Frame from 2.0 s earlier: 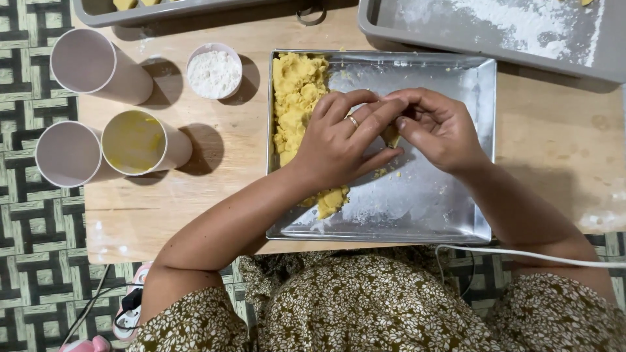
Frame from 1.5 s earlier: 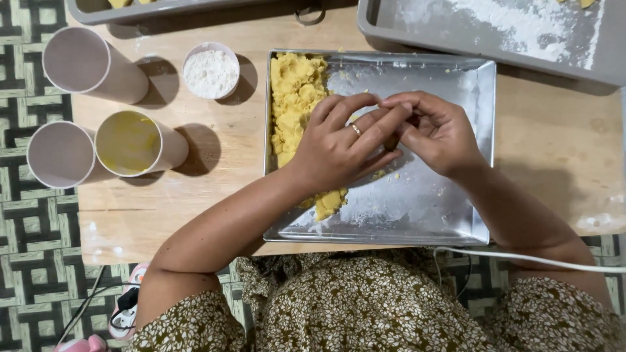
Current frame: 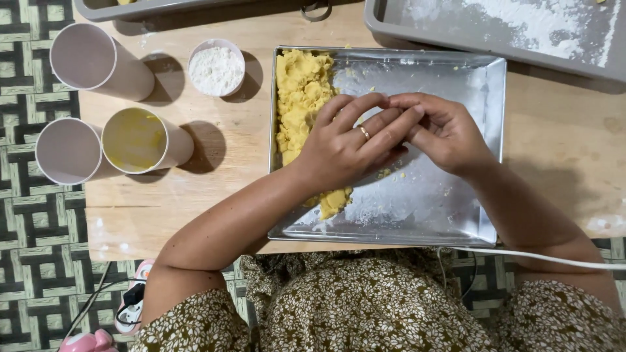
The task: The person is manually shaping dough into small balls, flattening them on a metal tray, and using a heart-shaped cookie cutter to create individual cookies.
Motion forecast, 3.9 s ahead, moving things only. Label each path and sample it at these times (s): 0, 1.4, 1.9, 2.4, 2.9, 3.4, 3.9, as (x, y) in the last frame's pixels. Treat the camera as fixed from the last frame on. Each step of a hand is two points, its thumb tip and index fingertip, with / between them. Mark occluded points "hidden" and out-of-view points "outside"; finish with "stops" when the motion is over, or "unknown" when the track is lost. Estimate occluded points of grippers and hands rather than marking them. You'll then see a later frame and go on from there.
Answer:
left hand: (404, 137)/(416, 113) (404, 141)/(419, 115) (400, 139)/(419, 114) (402, 154)/(410, 119) (401, 161)/(406, 130) (406, 167)/(415, 141) (408, 171)/(419, 150)
right hand: (406, 126)/(390, 103) (405, 123)/(393, 92) (407, 130)/(385, 100) (414, 102)/(390, 87) (384, 139)/(377, 125) (395, 136)/(379, 125) (396, 126)/(381, 106)

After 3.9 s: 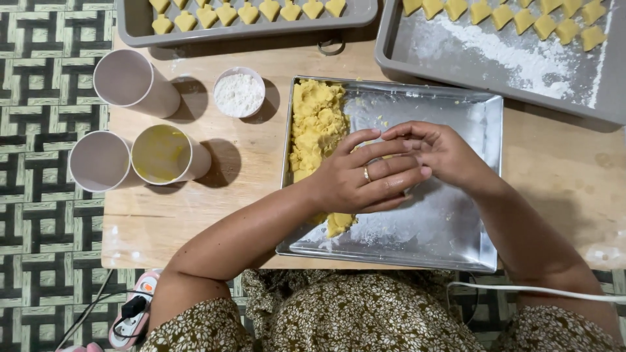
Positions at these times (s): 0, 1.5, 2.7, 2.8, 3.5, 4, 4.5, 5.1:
small metal cookie cutter: hidden (331, 148) (337, 147) (344, 151) (378, 207) stops
small ball of yellow dough: hidden hidden hidden hidden hidden (333, 124) (372, 126) (388, 141)
left hand: (414, 195)/(425, 176) (338, 154)/(316, 115) (346, 158)/(326, 112) (348, 163)/(334, 116) (269, 116)/(253, 81) (291, 122)/(293, 92) (291, 122)/(301, 92) (300, 124)/(305, 95)
right hand: (402, 154)/(389, 135) (408, 28)/(406, 10) (385, 125)/(378, 82) (356, 171)/(354, 106) (341, 153)/(324, 125) (335, 142)/(330, 128) (375, 133)/(374, 124) (399, 165)/(396, 129)

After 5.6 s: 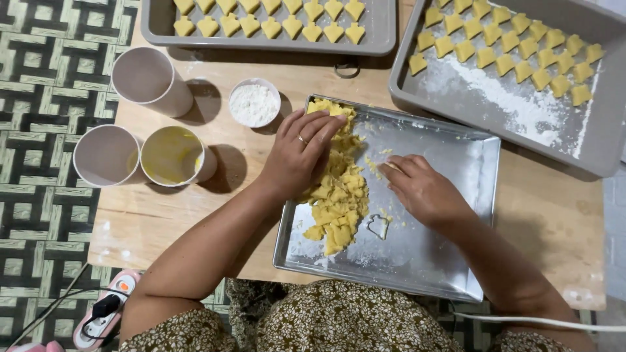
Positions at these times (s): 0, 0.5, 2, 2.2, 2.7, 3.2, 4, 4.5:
small ball of yellow dough: (388, 168) (425, 146) (432, 145) (420, 156) (409, 155) (433, 158) (417, 151) (440, 154)
right hand: (390, 184)/(381, 168) (444, 130)/(413, 128) (441, 136)/(415, 130) (409, 167)/(401, 146) (411, 164)/(400, 130) (422, 149)/(415, 124) (418, 154)/(409, 136) (428, 142)/(420, 137)

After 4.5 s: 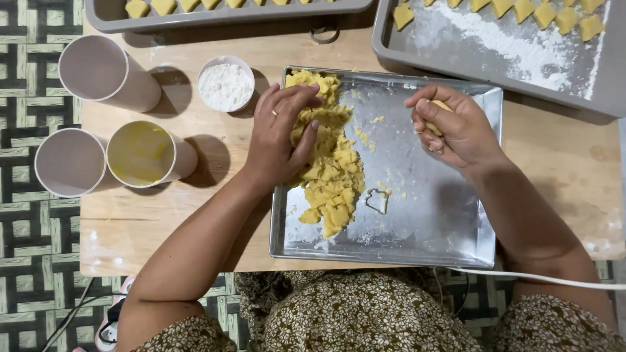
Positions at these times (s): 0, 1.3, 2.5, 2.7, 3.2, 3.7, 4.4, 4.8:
small ball of yellow dough: (436, 115) (418, 108) (416, 104) (413, 125) (421, 104) (422, 111) (418, 110) (469, 94)
right hand: (421, 104)/(412, 100) (411, 130)/(401, 82) (412, 125)/(405, 81) (409, 132)/(397, 119) (419, 108)/(404, 88) (420, 105)/(402, 95) (421, 108)/(402, 94) (464, 103)/(459, 78)

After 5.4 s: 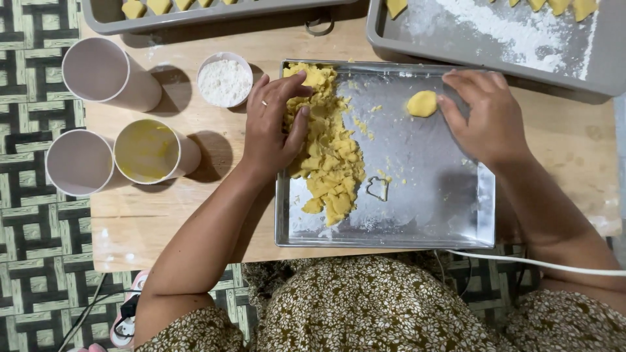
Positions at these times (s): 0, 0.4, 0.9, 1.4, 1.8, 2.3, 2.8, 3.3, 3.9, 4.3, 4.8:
right hand: (440, 100)/(445, 80) (410, 140)/(429, 91) (397, 150)/(414, 98) (407, 143)/(426, 89) (411, 141)/(433, 88) (396, 147)/(415, 93) (409, 142)/(427, 89) (411, 140)/(433, 85) (396, 149)/(413, 91) (407, 141)/(424, 86) (414, 138)/(440, 84)

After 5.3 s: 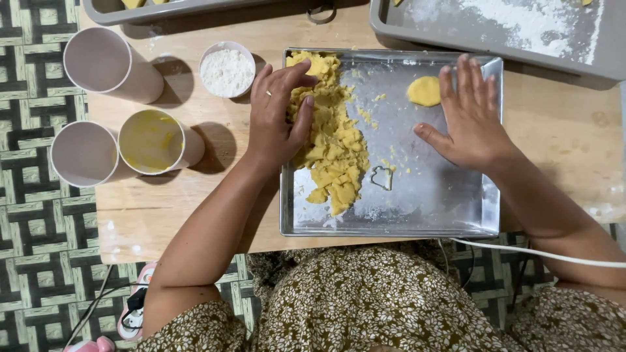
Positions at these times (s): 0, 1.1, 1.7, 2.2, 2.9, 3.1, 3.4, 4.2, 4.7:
small metal cookie cutter: (381, 178) (381, 178) (381, 178) (381, 178) (381, 178) (381, 178) (384, 176) (439, 144) (441, 137)
right hand: (414, 126)/(438, 70) (409, 125)/(433, 68) (415, 124)/(444, 68) (406, 126)/(430, 67) (400, 159)/(402, 113) (380, 196)/(383, 159) (390, 190)/(386, 170) (445, 154)/(443, 127) (438, 144)/(437, 124)

